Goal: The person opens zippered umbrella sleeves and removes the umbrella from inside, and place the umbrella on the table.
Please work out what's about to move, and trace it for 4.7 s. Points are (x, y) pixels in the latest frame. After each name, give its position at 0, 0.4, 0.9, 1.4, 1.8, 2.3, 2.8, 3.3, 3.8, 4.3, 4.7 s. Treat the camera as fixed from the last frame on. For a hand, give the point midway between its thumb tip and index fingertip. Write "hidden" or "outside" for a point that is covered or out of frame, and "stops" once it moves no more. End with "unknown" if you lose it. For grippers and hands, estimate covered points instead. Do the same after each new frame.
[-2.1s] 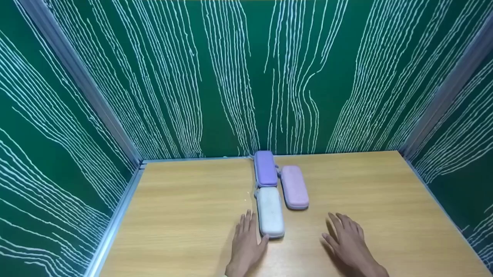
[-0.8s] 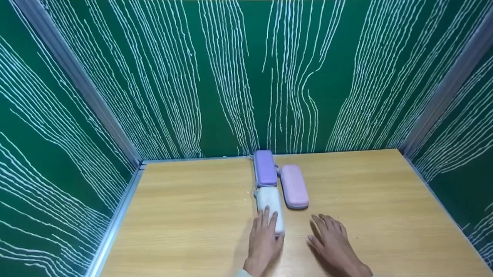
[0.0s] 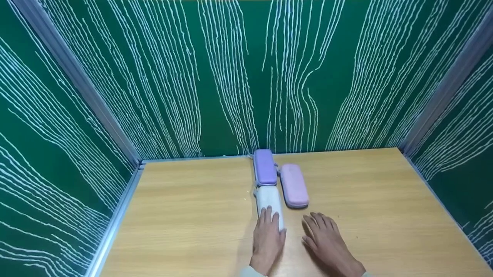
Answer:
white zippered umbrella case: (270, 211) (269, 211) (268, 213) (268, 215) (267, 216) (265, 217) (264, 219) stops
left hand: (291, 219) (290, 220) (288, 222) (285, 222) (285, 221) (281, 224) (280, 227) (278, 224) (278, 228) stops
right hand: (314, 225) (313, 225) (314, 223) (313, 220) (313, 221) (311, 221) (310, 220) (307, 215) (302, 209) (300, 206) (299, 206)

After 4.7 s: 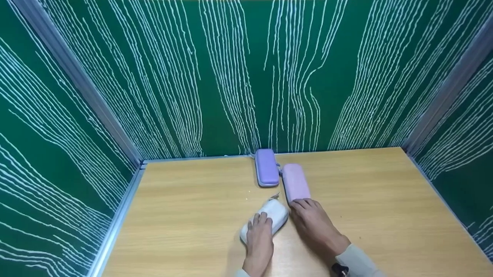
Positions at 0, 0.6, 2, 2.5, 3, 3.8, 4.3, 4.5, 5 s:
right hand: (301, 206) (299, 204) (292, 204) (290, 205) (289, 204) stops

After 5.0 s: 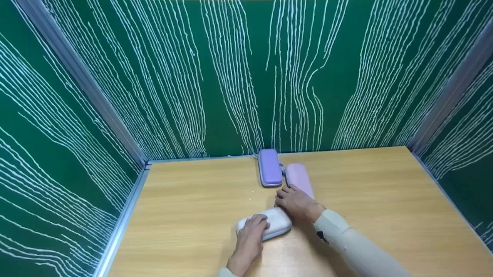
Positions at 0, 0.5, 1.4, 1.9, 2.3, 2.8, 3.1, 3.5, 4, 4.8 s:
right hand: (290, 202) (291, 202) (295, 204) (298, 205) (301, 210) (304, 212) (305, 214) (305, 216) (306, 218) (305, 222)

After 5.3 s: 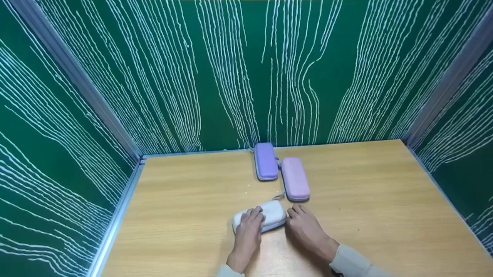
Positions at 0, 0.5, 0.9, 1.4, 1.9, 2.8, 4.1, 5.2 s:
right hand: (300, 217) (299, 219) (296, 221) (297, 222) (296, 222) (294, 220) (290, 222) (288, 224)

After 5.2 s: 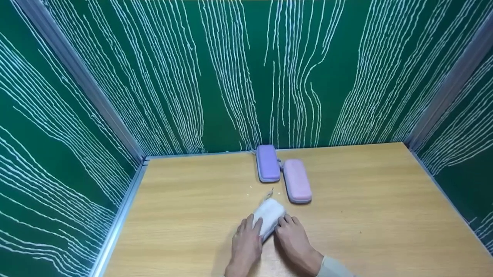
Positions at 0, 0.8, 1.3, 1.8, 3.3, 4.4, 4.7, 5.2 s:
white zippered umbrella case: (263, 221) (263, 222) (264, 222) (265, 221) (263, 219) (263, 209) stops
left hand: (272, 226) (271, 229) (273, 228) (275, 228) (273, 231) (274, 218) stops

